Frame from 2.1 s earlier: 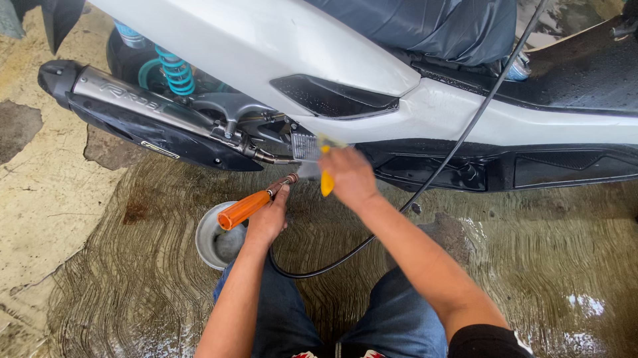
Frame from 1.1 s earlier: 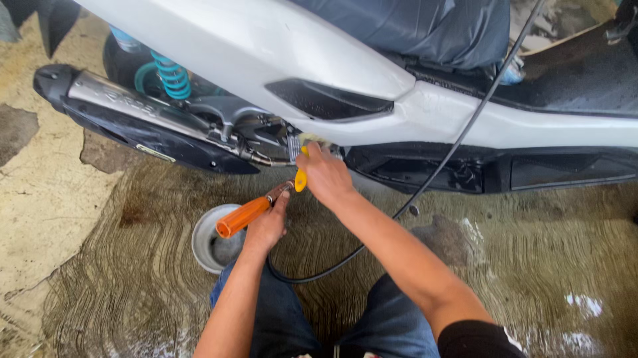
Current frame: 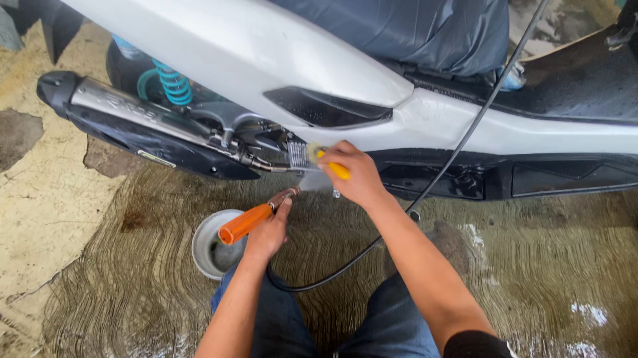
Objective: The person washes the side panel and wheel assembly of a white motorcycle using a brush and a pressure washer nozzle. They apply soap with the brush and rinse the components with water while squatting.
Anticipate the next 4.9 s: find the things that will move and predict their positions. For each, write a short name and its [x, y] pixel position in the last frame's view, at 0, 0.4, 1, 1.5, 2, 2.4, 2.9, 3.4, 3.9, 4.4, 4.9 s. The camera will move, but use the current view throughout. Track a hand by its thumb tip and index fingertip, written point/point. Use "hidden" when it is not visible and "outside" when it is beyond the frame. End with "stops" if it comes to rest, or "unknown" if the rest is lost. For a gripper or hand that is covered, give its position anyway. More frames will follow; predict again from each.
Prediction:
pressure washer nozzle with orange handle: [252, 219] [256, 204] [296, 190] [274, 205] [265, 219] [285, 234] [268, 226] [249, 231] [181, 219] [156, 228] [165, 207]
yellow-handled brush: [328, 162] [391, 173] [365, 186] [354, 174] [359, 191] [390, 183] [374, 186] [342, 232] [245, 226] [262, 212] [279, 199]
left hand: [288, 201]/[289, 194] [290, 183]/[290, 171] [322, 174]/[318, 163] [303, 188]/[303, 178] [300, 195]/[300, 182] [314, 210]/[313, 194] [302, 208]/[299, 196] [281, 211]/[274, 199] [224, 187]/[223, 176] [190, 189]/[184, 176] [195, 170]/[177, 159]
right hand: [322, 168]/[321, 161] [379, 169]/[379, 164] [360, 189]/[365, 178] [353, 178]/[352, 170] [357, 193]/[354, 189] [387, 184]/[386, 177] [367, 190]/[371, 177] [349, 251]/[343, 228] [240, 225]/[243, 218] [248, 246]/[248, 244] [288, 208]/[286, 200]

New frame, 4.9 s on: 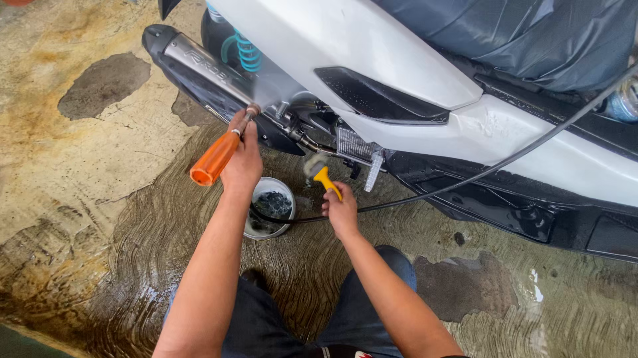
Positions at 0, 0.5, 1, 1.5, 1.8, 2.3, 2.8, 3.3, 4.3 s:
pressure washer nozzle with orange handle: [220, 152] [220, 132] [218, 119] [224, 124] [225, 121] [232, 121] [211, 120] [208, 119] [194, 117]
yellow-handled brush: [324, 179] [315, 129] [315, 129] [313, 133] [316, 134] [309, 125] [312, 130] [323, 133] [316, 127]
left hand: [251, 127]/[241, 115] [257, 99]/[250, 86] [257, 89]/[255, 78] [263, 94]/[262, 86] [266, 90]/[265, 81] [270, 104]/[269, 94] [247, 92]/[243, 84] [243, 89]/[237, 78] [232, 87]/[228, 79]
right hand: [330, 190]/[330, 183] [323, 146]/[322, 132] [327, 144]/[323, 128] [323, 143]/[315, 128] [322, 145]/[323, 138] [318, 138]/[319, 130] [318, 139]/[317, 138] [323, 141]/[328, 138] [328, 146]/[327, 140]

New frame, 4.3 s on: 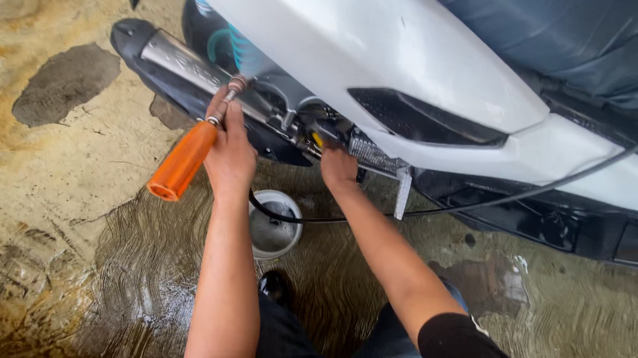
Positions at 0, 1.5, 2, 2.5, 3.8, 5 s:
pressure washer nozzle with orange handle: [190, 152] [207, 154] [215, 153] [216, 150] [213, 155] [174, 167]
yellow-handled brush: [318, 139] [305, 131] [318, 136] [329, 134] [323, 140] [299, 159]
left hand: [235, 115]/[228, 102] [254, 109]/[253, 97] [261, 116]/[259, 104] [262, 115]/[259, 103] [262, 119]/[261, 108] [228, 131]/[227, 120]
right hand: [332, 159]/[330, 153] [323, 146]/[323, 145] [332, 156]/[336, 158] [346, 158]/[349, 154] [338, 165]/[341, 154] [321, 179]/[325, 171]

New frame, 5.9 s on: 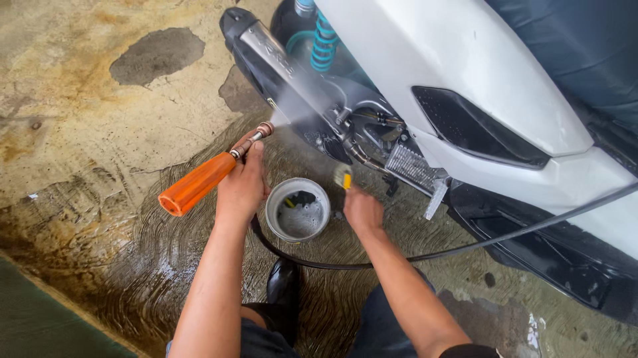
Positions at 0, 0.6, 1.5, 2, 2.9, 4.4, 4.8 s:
pressure washer nozzle with orange handle: [206, 178] [218, 187] [245, 207] [240, 237] [253, 213] [296, 252] [307, 247]
yellow-handled brush: [346, 181] [316, 210] [327, 246] [333, 255] [330, 246] hidden hidden
left hand: [261, 142]/[264, 127] [274, 151]/[276, 134] [286, 186]/[281, 170] [294, 209]/[291, 187] [302, 198]/[305, 178] [361, 225]/[366, 188] [360, 230]/[366, 198]
right hand: [345, 183]/[346, 171] [326, 202]/[331, 206] [337, 233]/[339, 234] [349, 229]/[351, 234] [342, 189]/[335, 172] [305, 214]/[305, 208] [320, 211]/[320, 212]

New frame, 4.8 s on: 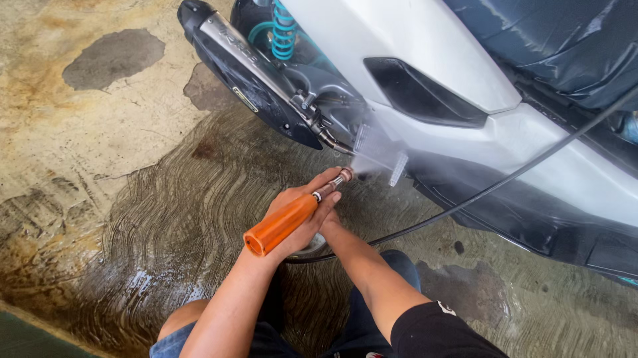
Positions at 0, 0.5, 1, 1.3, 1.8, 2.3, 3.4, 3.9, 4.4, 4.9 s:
pressure washer nozzle with orange handle: [290, 218] [272, 212] [339, 221] [382, 225] [412, 234] [435, 256] [514, 202] [557, 247] outside [607, 236]
yellow-handled brush: hidden [313, 226] [373, 227] [413, 228] [449, 263] [474, 272] outside outside outside [627, 300]
left hand: [338, 197]/[342, 167] [323, 192]/[324, 166] [389, 205]/[394, 175] [424, 217]/[429, 191] [446, 238]/[454, 221] [468, 250]/[477, 224] [558, 220]/[562, 203] [604, 261]/[605, 239] outside outside
right hand: [301, 197]/[302, 198] [305, 205]/[306, 203] [349, 201]/[346, 210] [371, 209]/[360, 220] [396, 243]/[396, 236] [405, 242]/[402, 235] [496, 229]/[490, 220] [518, 248]/[520, 242] [532, 262]/[534, 256] [504, 247]/[497, 237]

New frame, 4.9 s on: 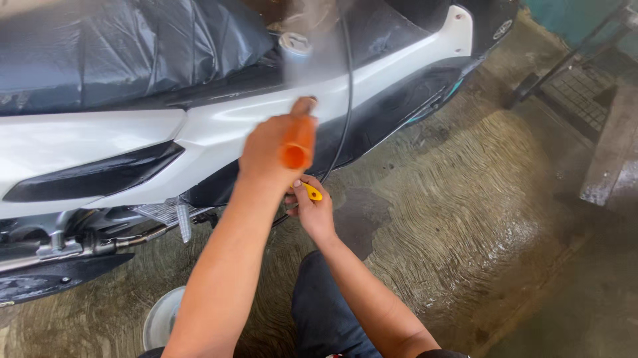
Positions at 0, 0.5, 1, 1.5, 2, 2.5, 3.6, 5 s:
pressure washer nozzle with orange handle: [299, 139] [312, 191] [309, 234] [228, 250] [308, 253] [279, 256] [293, 250] [300, 261]
yellow-handled brush: [308, 190] [265, 195] [254, 212] [269, 229] [359, 205] [344, 187] [341, 191] [378, 167]
left hand: [310, 127]/[307, 109] [326, 173]/[316, 156] [308, 217]/[304, 201] [251, 224]/[246, 207] [316, 233]/[310, 216] [289, 236]/[283, 220] [303, 229]/[297, 216] [314, 236]/[308, 218]
right hand: [299, 185]/[294, 181] [277, 214]/[282, 196] [259, 217]/[259, 210] [264, 223]/[258, 220] [369, 207]/[366, 205] [352, 185]/[345, 187] [347, 191]/[342, 189] [382, 169]/[380, 165]

